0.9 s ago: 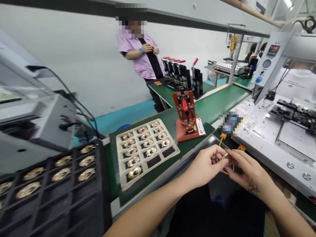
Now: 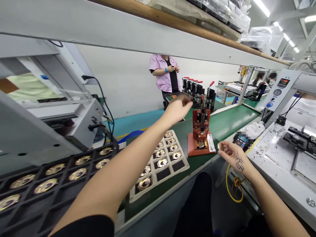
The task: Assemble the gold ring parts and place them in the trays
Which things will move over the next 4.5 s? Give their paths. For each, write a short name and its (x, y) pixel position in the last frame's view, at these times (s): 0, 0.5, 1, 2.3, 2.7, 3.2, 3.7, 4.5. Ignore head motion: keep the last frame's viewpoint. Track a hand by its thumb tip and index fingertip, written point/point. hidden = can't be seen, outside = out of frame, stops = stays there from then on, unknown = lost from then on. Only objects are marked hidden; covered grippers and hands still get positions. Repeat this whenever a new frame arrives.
gold ring case: (220, 146) (210, 140) (200, 145) stops
gold ring case: (201, 144) (200, 142) (160, 137) hidden (73, 195) (73, 195) hidden hidden
gold ring case: (144, 184) (144, 184) (144, 184) (144, 184) (146, 184) (220, 170) (297, 189) outside
left hand: (194, 103)/(195, 103) (203, 147)/(204, 143) (165, 140)/(162, 134) (120, 181)/(117, 186) (145, 189)/(138, 191) (215, 168)/(218, 172) (291, 186)/(302, 193) outside
right hand: (218, 150)/(218, 144) (209, 144)/(210, 142) (200, 148)/(198, 143) (223, 166)/(218, 159) (234, 186)/(230, 180) (235, 188)/(234, 168) (289, 195)/(291, 182) outside

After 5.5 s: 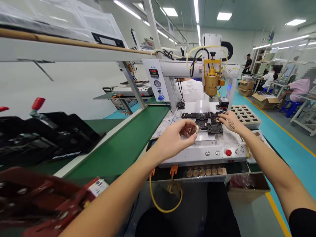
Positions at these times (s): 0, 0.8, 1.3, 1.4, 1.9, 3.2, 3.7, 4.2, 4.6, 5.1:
gold ring case: (219, 118) (216, 112) stops
gold ring case: (193, 130) (214, 186) (212, 185) (212, 185) (212, 177) (196, 192) (197, 192) (198, 192) (189, 190) (180, 198)
round bronze disc: hidden (219, 169) (219, 169) (219, 169) (227, 176) (203, 195) (203, 195) (204, 194) (196, 191) (189, 197)
left hand: (195, 136)/(195, 131) (214, 194)/(218, 186) (212, 194)/(217, 186) (212, 192)/(217, 184) (216, 187)/(214, 175) (195, 193)/(202, 183) (196, 194)/(203, 184) (200, 199)/(203, 185) (193, 197)/(192, 186) (186, 201)/(187, 201)
right hand: (221, 119)/(220, 118) (222, 174)/(219, 172) (225, 186)/(219, 186) (226, 189)/(221, 189) (226, 175)/(223, 170) (206, 191)/(210, 198) (204, 191)/(208, 199) (204, 194)/(208, 195) (196, 192)/(199, 192) (186, 198)/(190, 199)

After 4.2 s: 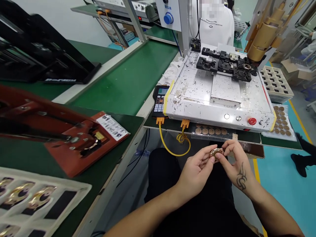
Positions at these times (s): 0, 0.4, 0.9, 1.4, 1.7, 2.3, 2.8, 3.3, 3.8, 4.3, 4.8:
gold ring case: (90, 147) (90, 147) (90, 147) (90, 147) (90, 147) (90, 147) (79, 143) outside hidden hidden hidden
gold ring case: (217, 152) (210, 148) (202, 152) (170, 156) (134, 137) (109, 129) (99, 128) (83, 142) (85, 147) stops
round bronze disc: (217, 153) (210, 149) (203, 152) (176, 153) (146, 131) (119, 126) (109, 126) (94, 138) hidden hidden hidden
left hand: (215, 158)/(218, 146) (210, 155)/(208, 144) (202, 157)/(202, 157) (168, 158)/(169, 155) unknown
right hand: (219, 154)/(223, 155) (212, 151)/(214, 151) (203, 154)/(204, 154) (180, 161)/(165, 152) (142, 147)/(128, 133) (107, 139)/(102, 128) (99, 137)/(100, 131) (87, 150)/(76, 144) outside unknown

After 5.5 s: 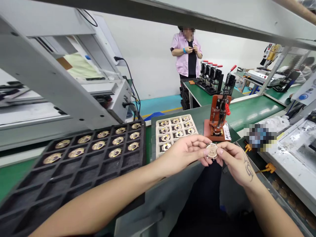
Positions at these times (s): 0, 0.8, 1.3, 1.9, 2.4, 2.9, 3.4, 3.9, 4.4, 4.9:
gold ring case: (212, 151) (92, 162) (95, 159) (95, 159) hidden hidden hidden hidden hidden hidden
gold ring case: hidden hidden hidden hidden outside outside outside outside outside (302, 222)
gold ring case: (193, 138) (193, 138) (193, 138) (199, 137) (306, 176) outside outside outside outside outside
left hand: (214, 152)/(212, 146) (97, 163)/(94, 166) (195, 140)/(190, 142) (197, 137)/(197, 138) (290, 176)/(295, 183) outside outside outside outside (283, 220)/(294, 220)
right hand: (217, 149)/(212, 151) (223, 170)/(221, 166) (236, 174)/(231, 172) (253, 178)/(245, 176) (292, 180)/(292, 168) outside outside outside outside outside

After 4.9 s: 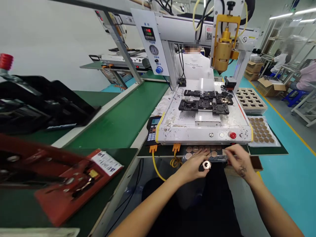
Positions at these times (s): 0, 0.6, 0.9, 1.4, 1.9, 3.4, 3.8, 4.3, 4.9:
gold ring case: (207, 165) (206, 166) (206, 167) (210, 155) (205, 161) (200, 174) (201, 174) (198, 172) (183, 173)
round bronze disc: (214, 153) (214, 154) (214, 157) (217, 157) (220, 158) (193, 173) (193, 174) (190, 173) (173, 179)
left hand: (207, 170)/(209, 162) (205, 172)/(208, 166) (205, 174)/(209, 168) (211, 158)/(211, 155) (209, 167)/(205, 157) (195, 173)/(201, 163) (196, 173)/(203, 164) (195, 177)/(198, 162) (180, 178)/(181, 178)
right hand: (227, 149)/(225, 150) (216, 163)/(210, 161) (217, 167)/(211, 166) (227, 166)/(223, 165) (221, 157)/(223, 159) (203, 170)/(207, 175) (203, 170)/(208, 176) (198, 175)/(197, 174) (180, 176)/(186, 176)

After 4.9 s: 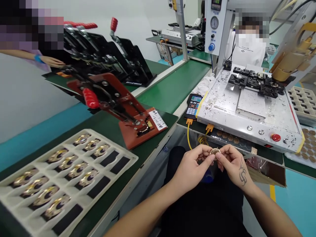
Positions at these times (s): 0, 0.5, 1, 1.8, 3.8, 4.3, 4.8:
gold ring case: (215, 151) (193, 143) (161, 118) (145, 126) (139, 132) stops
gold ring case: (143, 130) (143, 130) (143, 130) (115, 137) hidden hidden hidden
round bronze disc: (215, 152) (193, 143) (162, 118) (145, 125) hidden hidden hidden
red-handled toggle press lever: (90, 98) (90, 98) (20, 24) (101, 98) stops
left hand: (216, 155)/(215, 155) (158, 118)/(159, 118) unknown
right hand: (216, 153)/(218, 156) (194, 150)/(187, 140) (161, 125)/(162, 117) (146, 129)/(144, 125) unknown

